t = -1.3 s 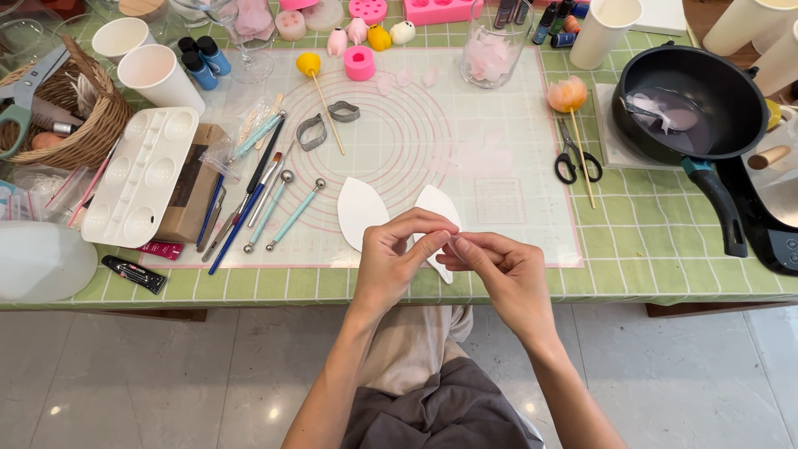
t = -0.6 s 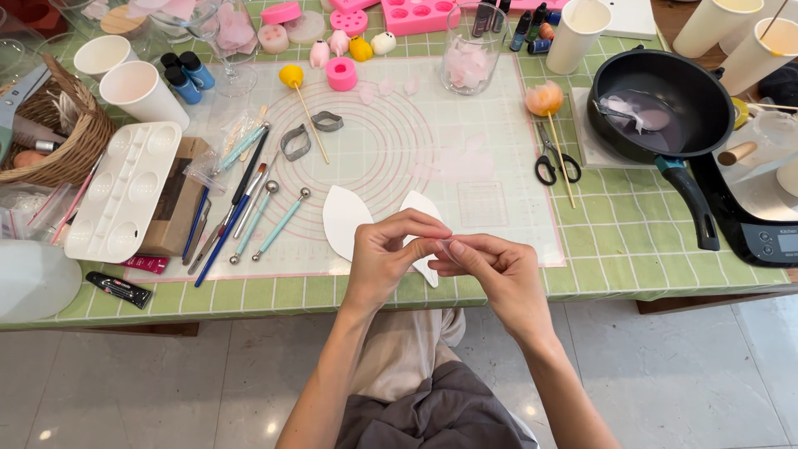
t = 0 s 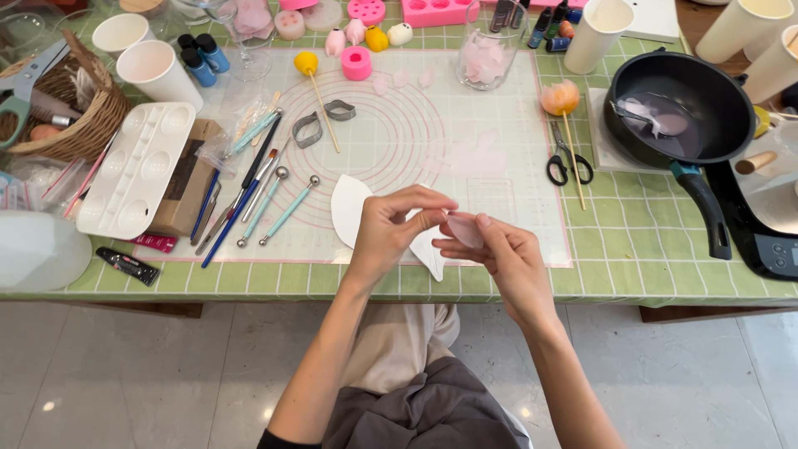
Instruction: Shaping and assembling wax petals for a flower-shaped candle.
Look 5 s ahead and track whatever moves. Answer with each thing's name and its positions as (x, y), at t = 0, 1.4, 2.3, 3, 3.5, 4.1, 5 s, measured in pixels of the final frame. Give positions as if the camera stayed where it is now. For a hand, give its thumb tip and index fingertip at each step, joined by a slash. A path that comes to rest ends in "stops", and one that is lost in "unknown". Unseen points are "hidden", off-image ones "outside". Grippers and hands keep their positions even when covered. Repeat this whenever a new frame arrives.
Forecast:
pink wax petal: (464, 229) (385, 124) hidden hidden hidden hidden hidden
left hand: (445, 219)/(451, 209) (389, 120)/(389, 117) outside outside outside outside outside
right hand: (485, 218)/(450, 219) (536, 189)/(531, 174) outside outside outside outside/(697, 5) (734, 23)/(738, 34)

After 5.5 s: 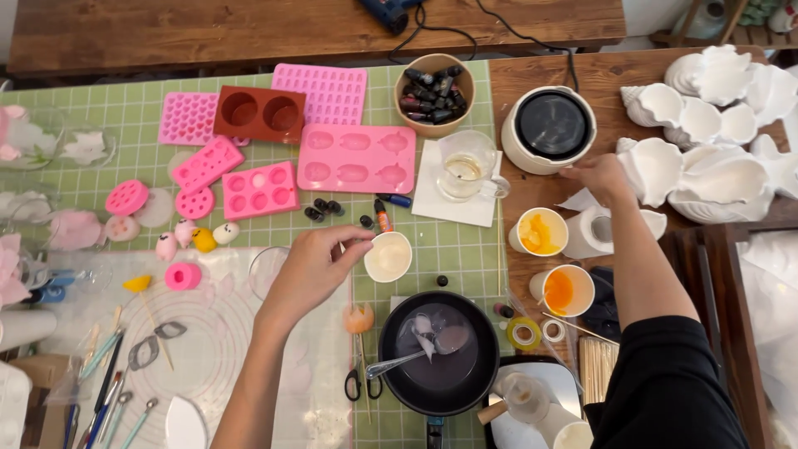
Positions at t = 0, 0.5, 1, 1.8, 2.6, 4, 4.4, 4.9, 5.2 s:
clear glass pitcher: (465, 166) (465, 166) (465, 173) (468, 168) (548, 152) (494, 178) (492, 177) stops
white paper cup: (388, 257) (388, 257) (401, 260) (377, 246) (450, 184) stops
left hand: (369, 245)/(372, 236) (368, 291)/(363, 233) (399, 292)/(401, 224) (400, 267)/(368, 219) (466, 212)/(434, 163) (413, 224)/(386, 166) (410, 225)/(387, 170) (408, 228)/(386, 173) (406, 229)/(387, 176)
right hand: (563, 174)/(575, 180) (577, 184)/(588, 179) (506, 191)/(507, 177) (512, 173)/(508, 185) (605, 162)/(593, 173) (528, 168)/(535, 168) (521, 164)/(526, 165) (517, 159)/(525, 157) (518, 158)/(529, 157)

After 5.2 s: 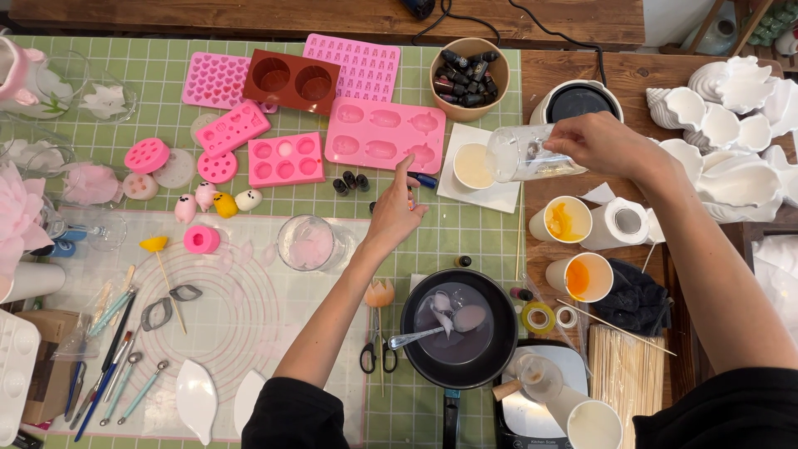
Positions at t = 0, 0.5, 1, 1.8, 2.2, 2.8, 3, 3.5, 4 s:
clear glass pitcher: (529, 153) (530, 151) (529, 153) (531, 153) (533, 153) (533, 155) (533, 154) (531, 152) (588, 128)
left hand: (425, 210)/(411, 156) (425, 214)/(412, 160) (429, 217)/(417, 162) (432, 218)/(422, 161) (433, 218)/(421, 162) (432, 220)/(421, 164) (432, 220)/(421, 165) (431, 216)/(417, 161) (368, 220)/(355, 170)
right hand: (547, 147)/(555, 147) (548, 144)/(557, 143) (545, 144)/(555, 144) (545, 146)/(555, 143) (547, 145)/(556, 144) (545, 147)/(553, 145) (548, 147)/(554, 145) (574, 144)/(571, 155) (651, 140)/(638, 148)

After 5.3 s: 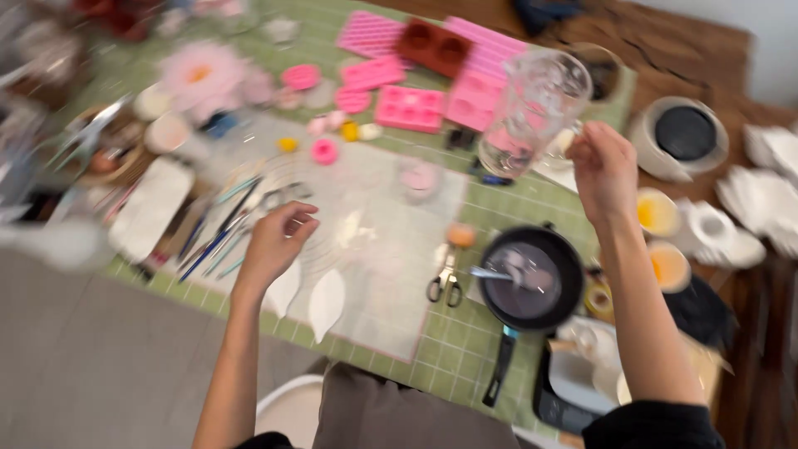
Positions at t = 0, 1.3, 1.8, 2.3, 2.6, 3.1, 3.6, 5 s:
clear glass pitcher: (532, 112) (373, 103) (378, 107) (478, 115) (664, 149) (747, 145) (709, 133) (687, 126)
white paper cup: (155, 100) (155, 100) (146, 79) (119, 21) (406, 60) (632, 108) (606, 142) (632, 123)
left hand: (316, 225)/(315, 212) (158, 102)/(150, 100) (147, 89)/(144, 91) (125, 24)/(120, 42) (387, 46)/(378, 60) (620, 92)/(602, 99) (594, 132)/(580, 133) (517, 146)/(513, 136)
right hand: (596, 128)/(587, 137) (414, 118)/(403, 129) (413, 126)/(406, 141) (527, 152)/(514, 173) (748, 187)/(728, 200) outside (754, 128)/(755, 140) (704, 117)/(716, 126)

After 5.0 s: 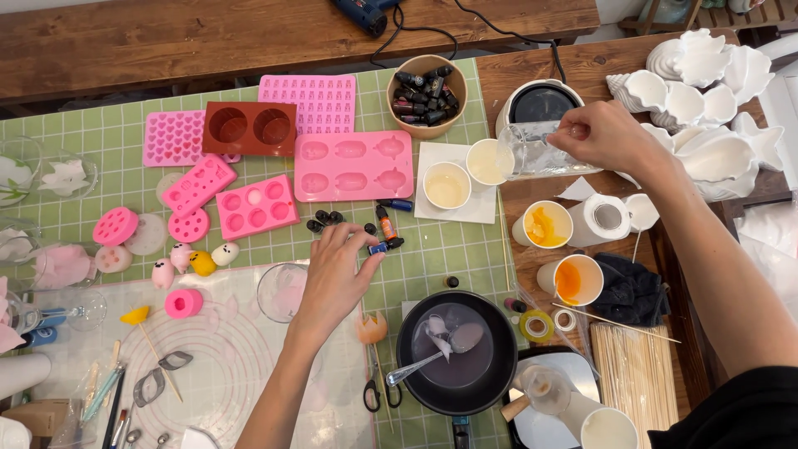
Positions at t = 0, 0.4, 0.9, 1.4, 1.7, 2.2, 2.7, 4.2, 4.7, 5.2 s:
clear glass pitcher: (540, 150) (540, 149) (540, 150) (540, 150) (541, 150) (540, 148) (541, 147) (617, 129) (583, 117) (509, 131)
white paper cup: (489, 162) (489, 162) (489, 162) (489, 162) (489, 162) (489, 162) (489, 162) (498, 157) (491, 125) (422, 194)
left hand: (381, 257)/(373, 245) (392, 255)/(384, 242) (395, 257)/(387, 244) (399, 255)/(393, 243) (400, 255)/(394, 243) (401, 243)/(393, 234) (404, 243)/(397, 234) (495, 189)/(499, 121) (498, 159)/(489, 75) (430, 225)/(407, 132)
right hand: (552, 139)/(567, 141) (550, 139)/(564, 141) (549, 139)/(564, 142) (549, 141)/(564, 141) (549, 141)/(560, 140) (550, 139)/(562, 138) (548, 139)/(560, 137) (680, 132)/(678, 144) (637, 127)/(640, 135) (546, 135)/(540, 156)

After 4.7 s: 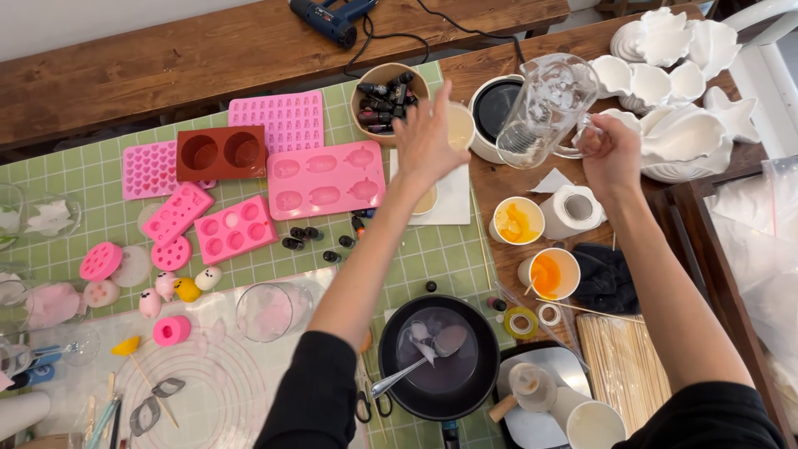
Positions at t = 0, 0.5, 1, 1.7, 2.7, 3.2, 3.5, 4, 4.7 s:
clear glass pitcher: (546, 111) (476, 131) (466, 140) (470, 141) (476, 138) (481, 139) (474, 155) (481, 144) (469, 155)
white paper cup: (454, 128) (380, 206) (405, 240) (422, 239) (427, 255) stops
left hand: (464, 161)/(445, 80) (392, 236)/(355, 148) (412, 270)/(387, 196) (422, 267)/(407, 195) (296, 368)/(261, 332) (249, 432)/(220, 399) (256, 429)/(231, 393) stops
right hand: (600, 117)/(603, 124) (513, 132)/(510, 153) (497, 151)/(483, 168) (496, 158)/(481, 175) (472, 186)/(490, 172) (488, 181)/(494, 179) (474, 199)/(483, 203) (492, 186)/(495, 186) (488, 188)/(497, 173)

